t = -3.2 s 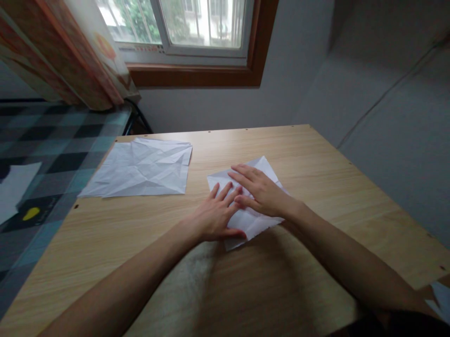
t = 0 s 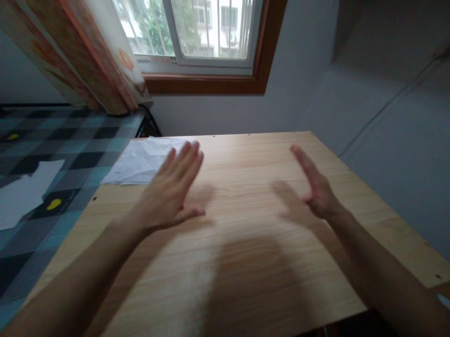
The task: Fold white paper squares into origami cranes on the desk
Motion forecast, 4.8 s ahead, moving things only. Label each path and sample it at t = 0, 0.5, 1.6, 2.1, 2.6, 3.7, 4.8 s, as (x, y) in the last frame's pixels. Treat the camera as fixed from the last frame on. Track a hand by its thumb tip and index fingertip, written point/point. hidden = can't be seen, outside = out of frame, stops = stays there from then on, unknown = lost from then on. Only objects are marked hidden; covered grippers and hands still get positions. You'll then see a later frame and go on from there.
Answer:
creased white paper square: (160, 159) (160, 159) (160, 159) (161, 160) (160, 158) (235, 199) (236, 193)
left hand: (201, 212)/(200, 153) (221, 241)/(223, 198) (186, 183)/(179, 163) (174, 180)/(174, 174) (175, 178)/(175, 178) (232, 221)/(229, 193) (225, 226)/(227, 194)

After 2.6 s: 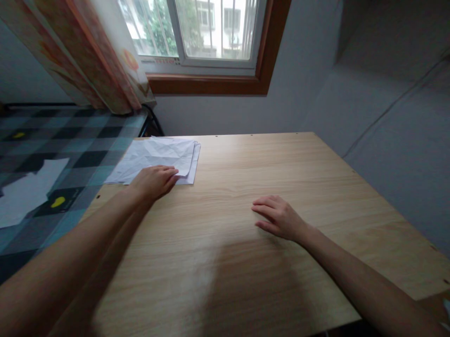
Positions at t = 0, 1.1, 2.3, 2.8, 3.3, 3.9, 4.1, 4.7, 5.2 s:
creased white paper square: (165, 157) (239, 199) (240, 193) (251, 180) (241, 185) (241, 191) (241, 186) (239, 188) (237, 189)
left hand: (179, 178)/(178, 177) (235, 221)/(232, 193) (228, 226)/(230, 194) (225, 210)/(222, 178) (217, 195)/(200, 163) (218, 211)/(227, 204) (218, 198)/(218, 198) (233, 213)/(233, 191) (229, 209)/(233, 190)
right hand: (256, 224)/(251, 212) (244, 212)/(245, 180) (270, 178)/(276, 174) (271, 178)/(271, 177) (264, 199)/(263, 205) (265, 203)/(260, 198) (265, 190)/(267, 199) (255, 190)/(260, 169) (222, 201)/(224, 181)

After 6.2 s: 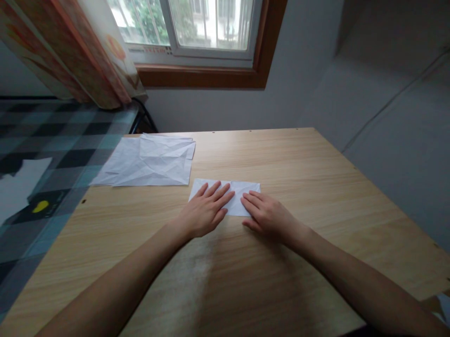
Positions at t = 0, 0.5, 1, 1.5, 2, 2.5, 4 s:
creased white paper square: (227, 198) (228, 198) (224, 192) (223, 191) (222, 192) (224, 191) (239, 193)
left hand: (225, 210)/(233, 194) (228, 213)/(233, 198) (230, 213)/(229, 213) (225, 208)/(238, 203) (234, 226)/(239, 201) (235, 227)/(239, 200) (221, 202)/(225, 202)
right hand: (243, 220)/(240, 201) (250, 215)/(248, 217) (248, 209)/(243, 195) (250, 206)/(242, 202) (251, 211)/(251, 202) (242, 218)/(240, 192) (258, 207)/(250, 213)

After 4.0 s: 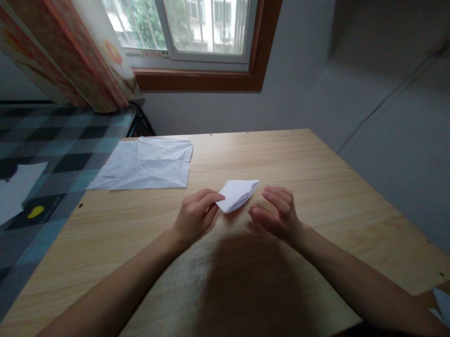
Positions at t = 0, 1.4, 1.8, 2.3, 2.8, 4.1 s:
creased white paper square: (236, 194) (229, 205) (228, 198) (228, 197) (227, 198) (238, 196)
left hand: (219, 203)/(223, 204) (217, 206)/(217, 185) (226, 219)/(227, 204) (224, 211)/(232, 203) (230, 220)/(235, 200) (220, 189)/(220, 200)
right hand: (255, 208)/(247, 213) (251, 216)/(243, 218) (252, 208)/(243, 207) (248, 200)/(240, 196) (254, 209)/(252, 213) (245, 195)/(251, 204)

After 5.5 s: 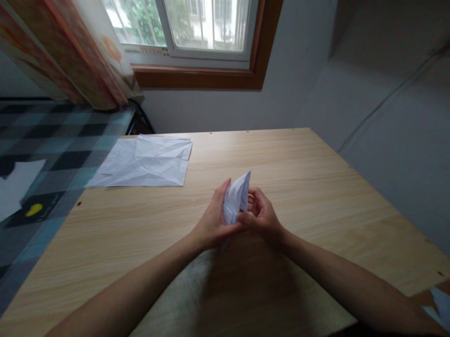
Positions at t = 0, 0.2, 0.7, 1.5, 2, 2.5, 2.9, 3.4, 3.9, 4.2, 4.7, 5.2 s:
creased white paper square: (236, 200) (236, 200) (245, 200) (241, 208) (237, 204) (237, 205) (233, 207) (236, 204) (232, 202) (236, 195) (233, 201) (233, 198)
left hand: (246, 224)/(230, 179) (247, 224)/(231, 179) (250, 231)/(236, 183) (243, 222)/(237, 184) (218, 203)/(233, 193) (229, 212)/(233, 205) (232, 219)/(232, 204) (236, 220)/(228, 199) (231, 216)/(231, 194) (233, 215)/(224, 201) (237, 232)/(229, 219) (234, 223)/(230, 217)
right hand: (237, 216)/(240, 196) (237, 215)/(240, 195) (241, 206)/(254, 185) (244, 201)/(245, 197) (253, 200)/(240, 196) (235, 211)/(233, 181) (227, 228)/(228, 188) (241, 224)/(241, 192) (238, 227)/(242, 208) (254, 195)/(250, 188) (236, 223)/(237, 206) (241, 219)/(247, 211)

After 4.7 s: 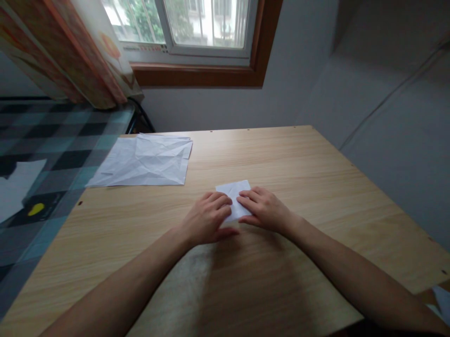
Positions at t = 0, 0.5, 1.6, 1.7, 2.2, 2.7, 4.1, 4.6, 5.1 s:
left hand: (238, 231)/(230, 218) (235, 222)/(231, 216) (227, 209)/(233, 206) (228, 209)/(232, 205) (230, 212)/(230, 196) (230, 216)/(234, 195) (235, 222)/(235, 195) (224, 213)/(230, 185) (231, 210)/(228, 199)
right hand: (237, 222)/(237, 204) (242, 217)/(248, 210) (246, 203)/(242, 206) (243, 209)/(241, 211) (250, 210)/(239, 209) (255, 198)/(246, 198) (250, 205)/(243, 195) (247, 216)/(251, 215) (250, 206)/(253, 201)

